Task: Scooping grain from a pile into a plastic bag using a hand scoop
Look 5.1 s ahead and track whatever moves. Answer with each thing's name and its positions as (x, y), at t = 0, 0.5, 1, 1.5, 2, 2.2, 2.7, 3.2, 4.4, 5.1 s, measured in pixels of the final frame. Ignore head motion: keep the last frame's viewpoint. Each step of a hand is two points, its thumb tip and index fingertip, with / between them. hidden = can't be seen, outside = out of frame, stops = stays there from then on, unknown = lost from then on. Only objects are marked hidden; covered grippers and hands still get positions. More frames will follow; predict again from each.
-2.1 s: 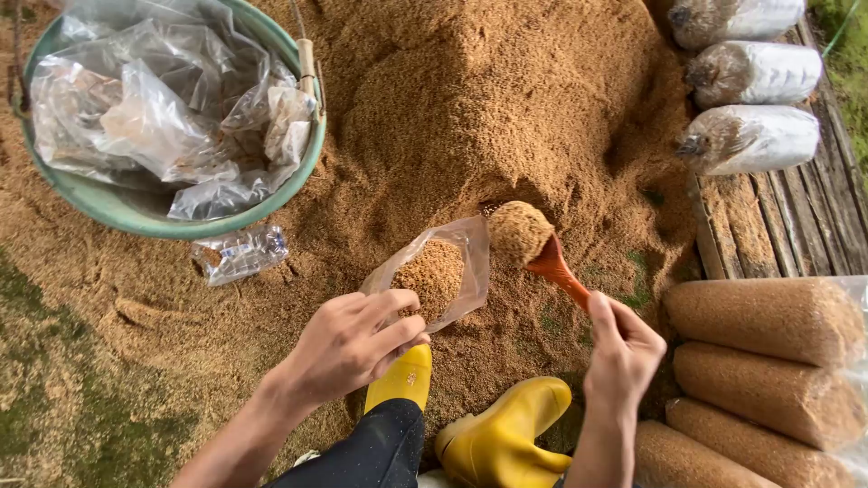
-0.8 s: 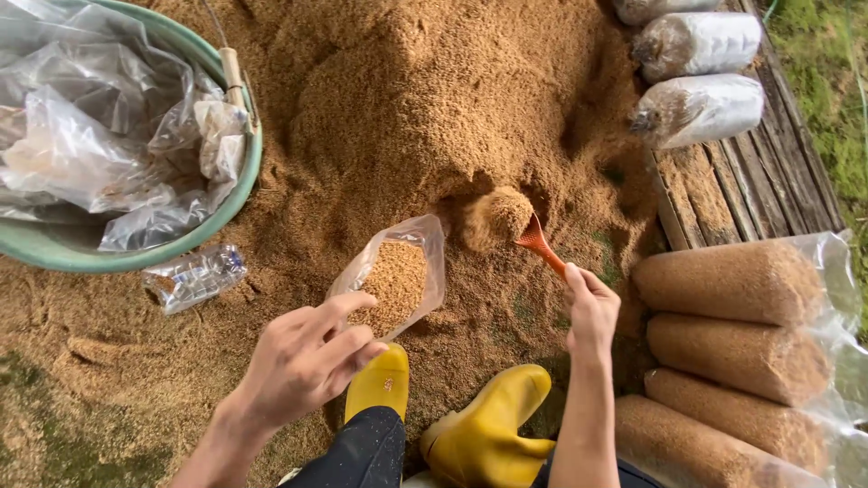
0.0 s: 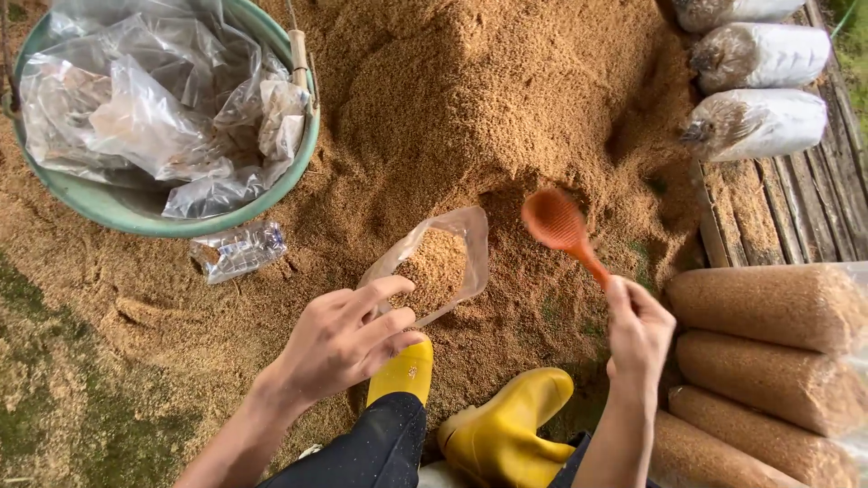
orange plastic scoop: (570, 237) (492, 242) (541, 237) (574, 234) (542, 236) (554, 241) (511, 263) (544, 253) (534, 253) (554, 244)
left hand: (415, 328)/(404, 315) (411, 331)/(405, 312) (417, 333)/(403, 313) (414, 329)/(402, 314) (417, 329)/(403, 314) (419, 330)/(404, 309) (422, 330)/(415, 312) (420, 330)/(411, 309) (419, 312)/(434, 315) (426, 334)/(425, 341)
right hand: (612, 282)/(608, 275) (513, 256)/(502, 251) (592, 275)/(591, 267) (616, 273)/(614, 267) (566, 259)/(556, 258) (588, 269)/(587, 264) (558, 309)/(564, 297) (577, 282)/(569, 278) (588, 305)/(593, 298) (585, 288)/(577, 280)

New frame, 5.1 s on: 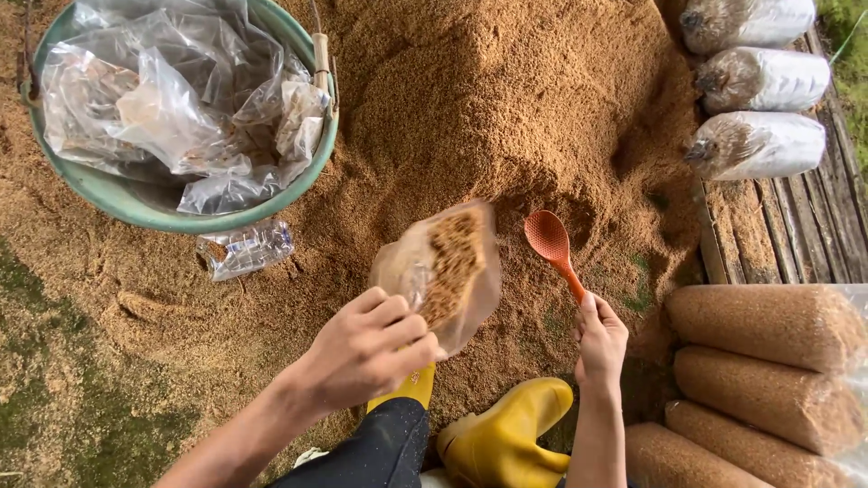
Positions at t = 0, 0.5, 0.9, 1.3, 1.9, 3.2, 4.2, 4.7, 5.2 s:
orange plastic scoop: (557, 255) (503, 246) (533, 245) (512, 260) (499, 275) (505, 287) (536, 255) (523, 246) (496, 243)
clear plastic bag of grain: (442, 275) (426, 293) (435, 258) (424, 261) stops
left hand: (435, 337)/(434, 344) (413, 328)/(396, 310) (411, 320)/(406, 329) (417, 317)/(412, 321) (394, 302)/(402, 298) (390, 293)/(394, 300) (398, 310)/(394, 299) stops
right hand: (587, 299)/(579, 292) (521, 279)/(513, 270) (567, 279)/(558, 282) (560, 307)/(561, 296) (530, 301)/(524, 304) (552, 308)/(544, 311) (583, 295)/(580, 293) (566, 282)/(557, 287) (520, 274)/(510, 272)

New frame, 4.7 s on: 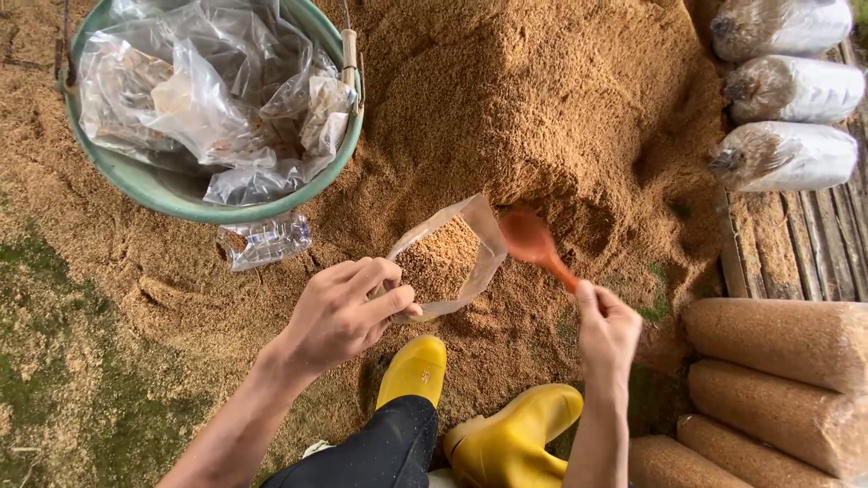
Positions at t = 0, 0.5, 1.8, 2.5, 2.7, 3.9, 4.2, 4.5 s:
orange plastic scoop: (540, 249) (511, 246) (552, 166) (461, 222) (479, 223) (498, 329) (475, 274) (496, 256)
clear plastic bag of grain: (445, 259) (444, 261) (449, 255) (421, 285) (420, 301) (428, 322) (432, 323) (425, 317)
left hand: (413, 305)/(408, 297) (411, 305)/(409, 298) (419, 251)/(403, 266) (364, 254)/(345, 289) (358, 261)/(341, 300) (394, 349)/(401, 355) (404, 353)/(397, 354) (416, 371)/(366, 361)
right hand: (582, 287)/(572, 293) (534, 278)/(524, 276) (547, 218)/(527, 223) (476, 278)/(478, 298) (487, 284)/(485, 305) (529, 353)/(526, 355) (494, 294)/(496, 290) (518, 277)/(514, 271)

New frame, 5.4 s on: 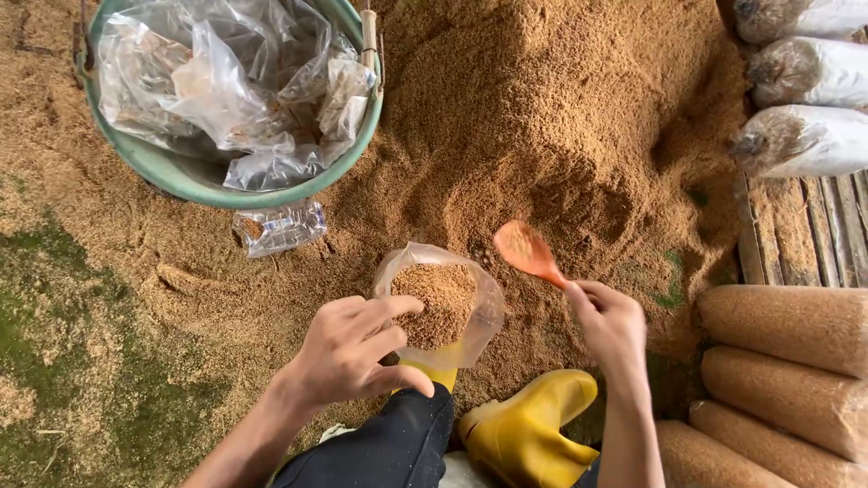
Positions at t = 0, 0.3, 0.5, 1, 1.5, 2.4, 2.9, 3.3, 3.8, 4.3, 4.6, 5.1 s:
orange plastic scoop: (536, 260) (493, 234) (512, 231) (546, 270) (509, 261) (552, 249) (543, 240) (487, 242) (549, 219) (532, 262) (463, 249) (496, 214)
left hand: (437, 382)/(388, 351) (439, 385)/(401, 362) (428, 361)/(410, 359) (428, 354)/(409, 354) (428, 364)/(406, 358) (428, 369)/(397, 357) (425, 372)/(396, 357) (424, 370)/(397, 358) (427, 369)/(398, 355) (426, 373)/(400, 353) (430, 373)/(400, 353) (423, 369)/(397, 353)
right hand: (568, 289)/(566, 284) (519, 251)/(514, 254) (526, 242)/(527, 244) (578, 300)/(583, 282) (547, 286)/(541, 288) (577, 270)/(582, 256) (581, 274)/(581, 265) (517, 256)/(513, 258) (578, 240)/(581, 229) (572, 294)/(576, 281) (498, 264)/(493, 268) (518, 226)/(519, 222)

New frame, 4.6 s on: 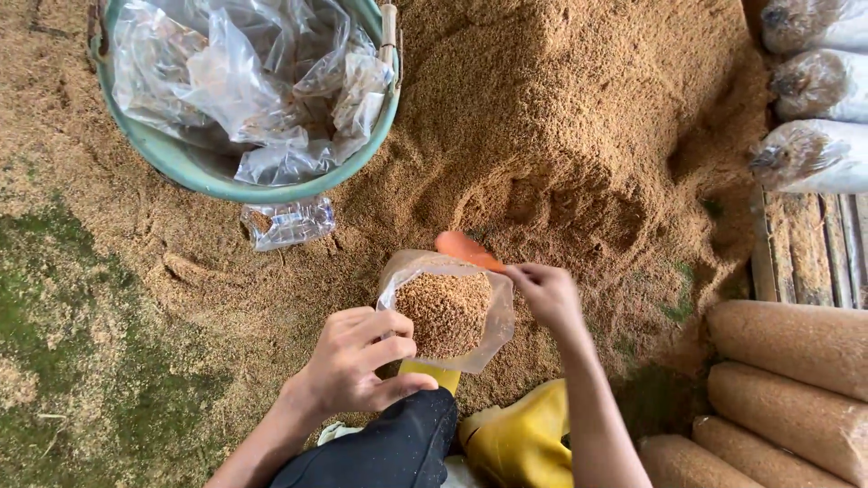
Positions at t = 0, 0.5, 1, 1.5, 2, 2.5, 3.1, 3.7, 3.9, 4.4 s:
orange plastic scoop: (473, 253) (509, 220) (553, 276) (566, 254) (472, 245) (484, 252) (461, 264) (741, 410) (784, 455) (823, 480)
clear plastic bag of grain: (445, 312) (445, 308) (444, 311) (443, 315) (441, 300) (432, 310) (415, 303) (676, 408) (737, 449) (759, 464)
left hand: (437, 380)/(408, 357) (431, 376)/(405, 357) (434, 378)/(407, 354) (414, 367)/(401, 326) (385, 289)/(372, 316) (376, 286)/(354, 310) (349, 299)/(338, 290) (658, 332)/(628, 307) (736, 374)/(704, 359) (807, 437)/(759, 415)
right hand: (509, 271)/(502, 274) (531, 233)/(532, 230) (578, 300)/(587, 285) (597, 301)/(585, 304) (506, 294)/(504, 307) (504, 312)/(504, 309) (499, 332)/(490, 334) (730, 487)/(708, 463) outside outside

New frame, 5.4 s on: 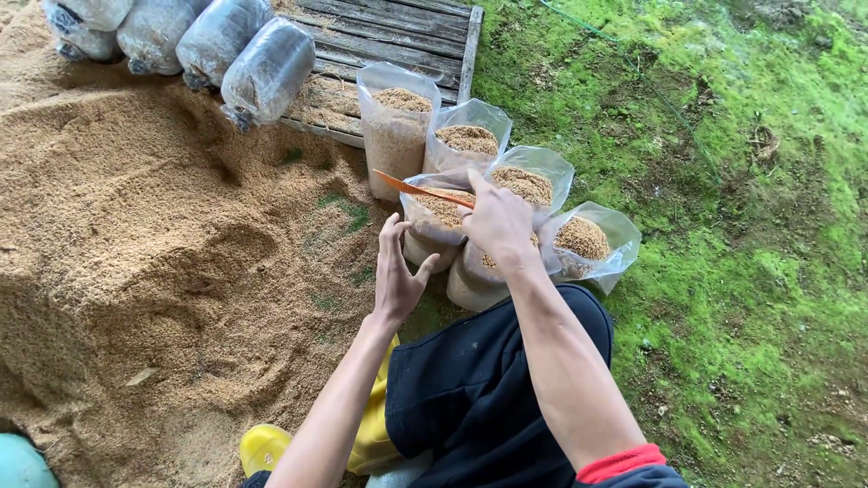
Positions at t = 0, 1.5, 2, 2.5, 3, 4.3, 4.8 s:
orange plastic scoop: (423, 191) (100, 473) outside (68, 466) (252, 290) (310, 242) (302, 251)
clear plastic bag of grain: (438, 220) hidden hidden hidden (424, 292) stops
empty clear plastic bag: outside outside outside outside (200, 424) (192, 421) (189, 422)
left hand: (441, 255)/(412, 223) outside outside outside (140, 441)/(142, 468) outside outside/(8, 455)
right hand: (461, 210)/(467, 177) (158, 477)/(162, 462) outside outside (282, 335)/(292, 353) (325, 303)/(316, 314) (309, 309)/(309, 320)

